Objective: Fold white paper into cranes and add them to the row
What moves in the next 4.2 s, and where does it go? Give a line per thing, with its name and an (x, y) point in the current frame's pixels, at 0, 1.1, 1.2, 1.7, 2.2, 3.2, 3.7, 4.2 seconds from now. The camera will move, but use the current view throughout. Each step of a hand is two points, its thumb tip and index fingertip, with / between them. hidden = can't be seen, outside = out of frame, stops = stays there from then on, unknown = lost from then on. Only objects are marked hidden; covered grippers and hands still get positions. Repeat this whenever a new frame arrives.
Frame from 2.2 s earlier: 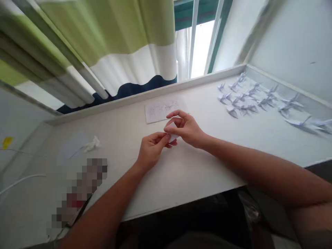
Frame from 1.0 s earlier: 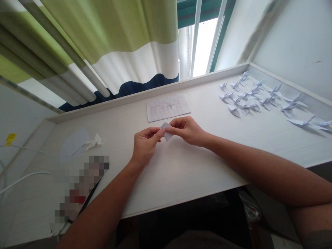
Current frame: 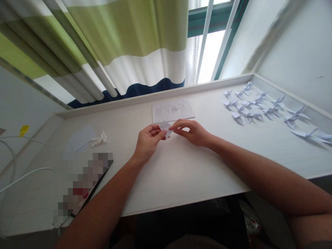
left hand: (170, 130)/(165, 127) (175, 137)/(172, 127) (173, 135)/(171, 126) (174, 137)/(175, 132) (179, 137)/(176, 135) (173, 131)/(174, 138) (177, 136)/(174, 139) (175, 134)/(174, 140)

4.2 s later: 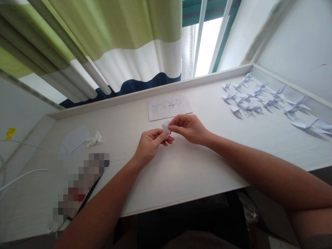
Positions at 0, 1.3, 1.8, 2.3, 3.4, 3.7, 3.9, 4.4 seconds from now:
left hand: (172, 131)/(172, 137) (171, 129)/(172, 137) (171, 130)/(172, 138) (174, 135)/(169, 142) (176, 138)/(171, 139) (167, 129)/(172, 135) (172, 131)/(174, 136) (175, 133)/(173, 139)

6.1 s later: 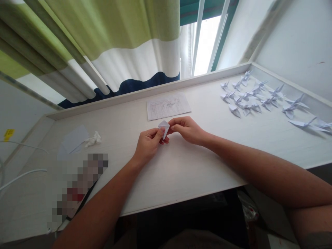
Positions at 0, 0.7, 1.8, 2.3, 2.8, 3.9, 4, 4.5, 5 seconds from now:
left hand: (168, 127)/(168, 138) (167, 128)/(167, 135) (168, 129)/(165, 131) (165, 127)/(164, 132) (169, 128)/(166, 132) (168, 127)/(167, 130) (169, 128)/(167, 130) (168, 129)/(166, 131) (163, 124)/(163, 127)
right hand: (169, 129)/(165, 132) (162, 128)/(164, 135) (162, 132)/(171, 135) (165, 129)/(165, 130) (166, 129)/(168, 131) (162, 130)/(167, 132) (162, 130)/(168, 130) (161, 132)/(168, 128) (170, 121)/(169, 125)

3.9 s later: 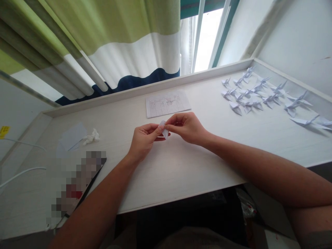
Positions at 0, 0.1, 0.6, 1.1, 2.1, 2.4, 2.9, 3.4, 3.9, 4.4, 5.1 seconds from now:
small folded white paper: (164, 129) (164, 129) (164, 131) (160, 127) (160, 125) (161, 126) (160, 126) (159, 125) (166, 126) (163, 124) (163, 125)
left hand: (167, 125)/(166, 128) (168, 126)/(166, 128) (167, 126)/(165, 129) (162, 122)/(162, 125) (164, 125)/(163, 127) (164, 125)/(164, 130) (163, 125)/(162, 128) (162, 124)/(158, 126) (169, 127)/(164, 120) (163, 122)/(161, 123) (164, 124)/(159, 124)
right hand: (161, 128)/(165, 130) (161, 128)/(166, 128) (160, 130)/(167, 126) (169, 119)/(168, 123) (159, 127)/(166, 133) (160, 127)/(167, 135) (161, 130)/(168, 140) (162, 133)/(171, 141) (166, 133)/(171, 137) (162, 130)/(171, 131) (164, 127)/(161, 122)

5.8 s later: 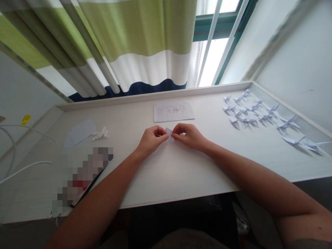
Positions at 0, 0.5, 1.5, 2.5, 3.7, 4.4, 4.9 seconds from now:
small folded white paper: (169, 133) (169, 137) (171, 141) (171, 134) (172, 135) (172, 131) (174, 134)
left hand: (170, 136)/(166, 135) (167, 138)/(170, 133) (171, 138)/(172, 138) (168, 134)/(169, 136) (172, 129)/(171, 134) (163, 121)/(168, 132) (172, 131)/(171, 137)
right hand: (172, 135)/(174, 136) (173, 136)/(168, 132) (173, 136)/(171, 138) (172, 136)/(172, 130) (168, 132)/(173, 134) (171, 128)/(175, 129) (171, 127)/(173, 131)

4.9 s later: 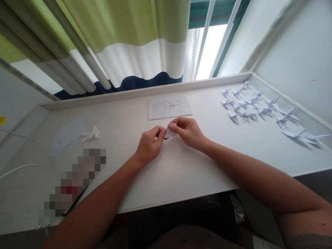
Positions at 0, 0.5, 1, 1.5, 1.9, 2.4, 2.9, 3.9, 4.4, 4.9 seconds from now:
small folded white paper: (170, 132) (170, 133) (168, 132) (169, 132) (166, 132) (166, 131) (168, 137) (166, 138) (166, 137) (166, 134)
left hand: (168, 130)/(167, 135) (168, 129)/(168, 134) (165, 124)/(167, 134) (167, 128)/(166, 134) (164, 128)/(162, 133) (165, 130)/(165, 132) (166, 138)/(163, 132) (168, 137)/(166, 136) (161, 136)/(163, 133) (160, 136)/(160, 135)
right hand: (167, 125)/(169, 129) (167, 126)/(170, 130) (167, 126)/(171, 130) (168, 126)/(171, 130) (169, 132)/(165, 127) (168, 130)/(168, 129) (172, 132)/(171, 131) (171, 141)/(171, 145) (169, 142)/(169, 144) (172, 135)/(171, 139)

